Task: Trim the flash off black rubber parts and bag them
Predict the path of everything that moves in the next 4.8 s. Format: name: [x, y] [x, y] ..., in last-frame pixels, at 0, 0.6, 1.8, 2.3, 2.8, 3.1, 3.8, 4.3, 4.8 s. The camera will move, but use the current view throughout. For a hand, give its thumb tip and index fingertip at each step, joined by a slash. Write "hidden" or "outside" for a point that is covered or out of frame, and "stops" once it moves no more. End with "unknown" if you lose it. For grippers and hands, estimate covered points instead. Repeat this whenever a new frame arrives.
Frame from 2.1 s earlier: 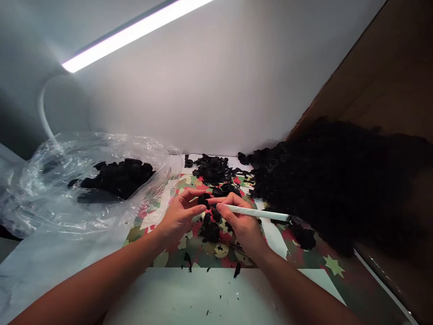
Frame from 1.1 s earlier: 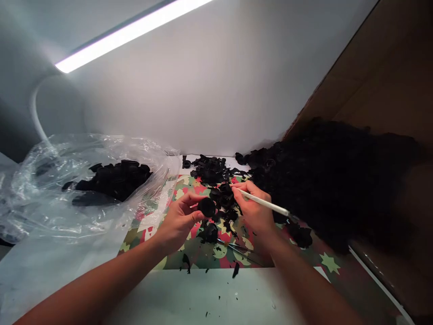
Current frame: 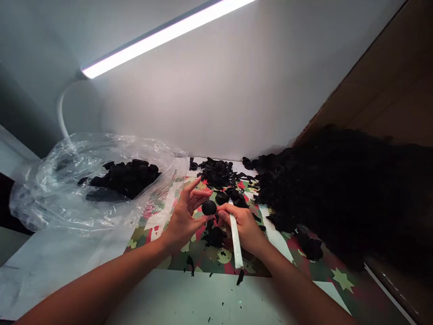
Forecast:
white stick-shaped trimming tool: [235, 240] [250, 239] [232, 215] [236, 216] [252, 223] [245, 229] [240, 229] [261, 205] [261, 222]
round black rubber part: [209, 208] [218, 217] hidden hidden hidden hidden hidden hidden hidden
round black rubber part: hidden hidden [223, 201] [220, 201] [211, 202] [212, 203] [217, 205] [223, 210] [215, 201]
left hand: [212, 215]/[200, 179] [200, 196]/[202, 195] [202, 193]/[206, 191] [226, 209]/[224, 195] [219, 208]/[218, 197] [220, 209]/[219, 197] [221, 205]/[215, 189] [223, 211]/[225, 200] [220, 205]/[215, 193]
right hand: [218, 210]/[213, 217] [225, 204]/[225, 220] [226, 208]/[227, 199] [230, 195]/[227, 191] [227, 207]/[229, 212] [225, 210]/[225, 215] [228, 205]/[221, 204] [246, 193]/[244, 199] [232, 205]/[233, 212]

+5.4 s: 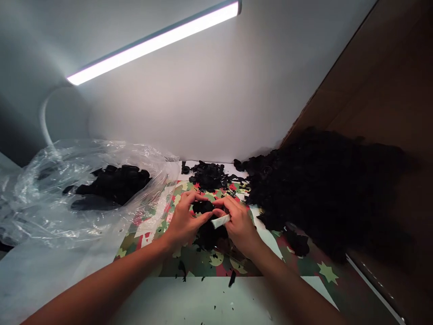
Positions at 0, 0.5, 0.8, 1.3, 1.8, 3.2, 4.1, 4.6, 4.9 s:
white stick-shaped trimming tool: [221, 220] [210, 232] [214, 227] [220, 218] [221, 217] [218, 222] [236, 210] [236, 207] [220, 214]
round black rubber part: [203, 207] [207, 213] [207, 220] [208, 207] [208, 211] [211, 220] [207, 204] [208, 209] [205, 212]
left hand: [210, 212]/[208, 202] [209, 214]/[211, 208] [211, 216]/[211, 216] [210, 212]/[210, 199] [213, 214]/[214, 210] [196, 186]/[193, 194] [213, 209]/[211, 200] [214, 213]/[212, 212] [217, 215]/[207, 221]
right hand: [219, 207]/[214, 209] [219, 211]/[216, 218] [227, 200]/[229, 204] [215, 210]/[211, 204] [222, 213]/[219, 216] [214, 212]/[216, 224] [212, 209]/[214, 208] [216, 203]/[217, 209] [221, 211]/[218, 215]

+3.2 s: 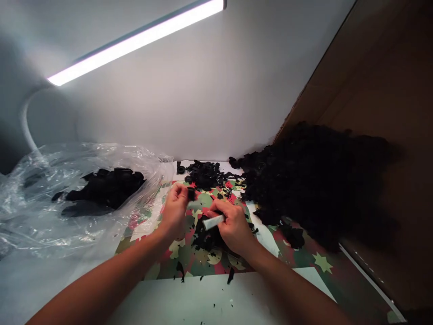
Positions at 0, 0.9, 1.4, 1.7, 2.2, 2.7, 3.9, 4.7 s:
white stick-shaped trimming tool: [214, 221] [232, 209] [231, 205] [216, 213] [226, 197] [221, 201] [237, 192] [235, 196]
round black rubber part: [206, 219] [202, 204] [203, 209] [200, 212] [204, 214] [208, 216] [200, 216] [206, 207]
left hand: [191, 186]/[188, 194] [209, 208]/[206, 200] [209, 212]/[207, 211] [213, 214]/[203, 221] [212, 217]/[205, 221] [218, 219]/[201, 223] [214, 228]/[210, 221] [211, 216]/[209, 202]
right hand: [210, 212]/[212, 223] [207, 208]/[210, 208] [212, 203]/[212, 208] [217, 210]/[214, 214] [222, 200]/[222, 201] [218, 205]/[218, 211] [226, 193]/[223, 199] [212, 204]/[214, 215]

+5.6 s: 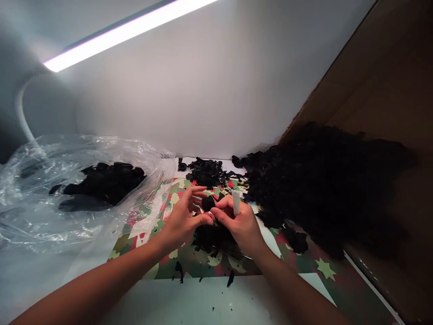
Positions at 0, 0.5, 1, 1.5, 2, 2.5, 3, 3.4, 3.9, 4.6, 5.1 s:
white stick-shaped trimming tool: [236, 203] [241, 194] [238, 192] [242, 194] [257, 193] [253, 233] [254, 235] [250, 239] [243, 250] [254, 232] [251, 234]
left hand: [214, 214]/[209, 198] [214, 217]/[210, 201] [213, 215]/[208, 209] [208, 205]/[209, 199] [212, 212]/[206, 194] [209, 209]/[205, 197] [209, 209]/[204, 198] [209, 208]/[204, 199] [209, 209]/[206, 204] [211, 213]/[210, 203] [211, 213]/[209, 205]
right hand: [211, 209]/[216, 215] [220, 203]/[223, 216] [221, 202]/[228, 218] [216, 203]/[221, 215] [235, 192]/[222, 202] [220, 209]/[220, 211] [218, 211]/[217, 216] [217, 212]/[216, 220] [221, 211]/[213, 211] [218, 211]/[218, 217] [217, 213]/[217, 219]

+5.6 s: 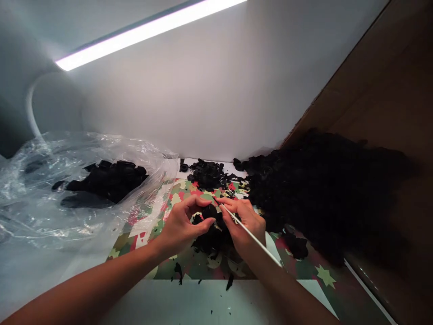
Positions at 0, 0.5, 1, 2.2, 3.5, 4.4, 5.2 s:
white stick-shaped trimming tool: [250, 235] [270, 193] [240, 229] [249, 219] [256, 213] [252, 191] [250, 187]
round black rubber part: [209, 212] [142, 158] [108, 165] hidden hidden hidden hidden
left hand: [214, 220]/[209, 210] [150, 160]/[149, 159] [121, 161]/[105, 165] [207, 204]/[205, 197] [209, 215]/[211, 202] [207, 215]/[202, 206] [203, 206]/[198, 201]
right hand: [223, 208]/[220, 213] [244, 188]/[241, 195] [225, 219]/[224, 213] [219, 208]/[223, 215] [227, 201]/[230, 210] [226, 199]/[221, 207] [237, 203]/[242, 208]

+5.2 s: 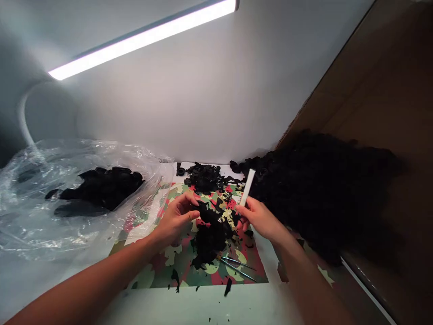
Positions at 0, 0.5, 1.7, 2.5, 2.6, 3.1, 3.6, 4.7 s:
white stick-shaped trimming tool: [247, 190] [253, 185] [241, 225] [204, 241] [210, 237] [193, 269] [235, 208] [188, 274]
round black rubber part: [205, 212] [205, 217] [210, 214] [206, 213] [206, 212] [201, 238] [206, 203] [198, 223]
left hand: [200, 210]/[195, 205] [208, 224]/[204, 215] [206, 220]/[200, 218] [207, 217]/[201, 221] [207, 210]/[200, 216] [208, 165]/[199, 178] [202, 201]/[202, 205] [205, 204]/[202, 217]
right hand: [235, 206]/[239, 211] [230, 199]/[228, 202] [223, 207]/[220, 213] [208, 217]/[214, 226] [206, 216]/[216, 229] [209, 226]/[216, 239] [220, 204]/[221, 218] [199, 229]/[207, 247]

